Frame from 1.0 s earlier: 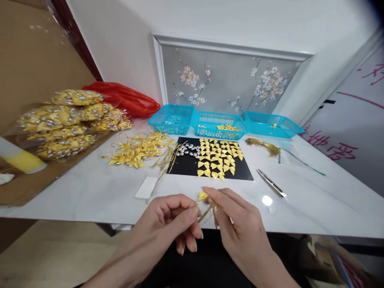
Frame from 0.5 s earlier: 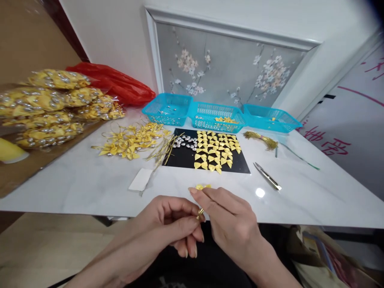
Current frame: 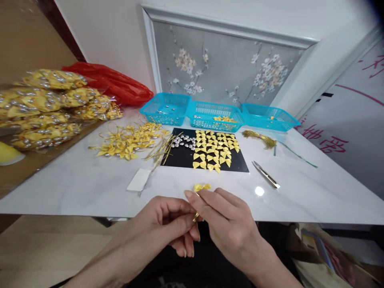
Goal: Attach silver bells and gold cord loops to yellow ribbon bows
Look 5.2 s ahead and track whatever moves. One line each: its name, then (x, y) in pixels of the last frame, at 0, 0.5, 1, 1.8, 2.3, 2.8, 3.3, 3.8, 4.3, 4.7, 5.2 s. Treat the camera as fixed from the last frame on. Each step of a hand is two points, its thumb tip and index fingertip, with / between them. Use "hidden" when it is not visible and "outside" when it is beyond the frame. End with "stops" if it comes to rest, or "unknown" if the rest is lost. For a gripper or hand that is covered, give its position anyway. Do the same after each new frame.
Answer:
gold cord loop: (196, 217) (197, 217) (204, 216) (199, 214) (198, 216) (200, 217) (200, 222) (204, 215) stops
left hand: (205, 218)/(201, 238) (202, 219)/(201, 233) (199, 208)/(198, 213) (203, 211)/(201, 220) (202, 212)/(200, 222) (202, 215)/(199, 225) (201, 218)/(200, 225) (202, 213)/(204, 209) (203, 214)/(205, 222) (204, 215)/(206, 220) (201, 212)/(198, 226)
right hand: (202, 211)/(189, 193) (203, 206)/(189, 192) (207, 199)/(195, 204) (215, 203)/(192, 205) (213, 204)/(194, 209) (212, 207)/(197, 212) (210, 209)/(198, 217) (213, 209)/(207, 220) (214, 207)/(203, 211) (216, 207)/(205, 215) (216, 207)/(208, 219)

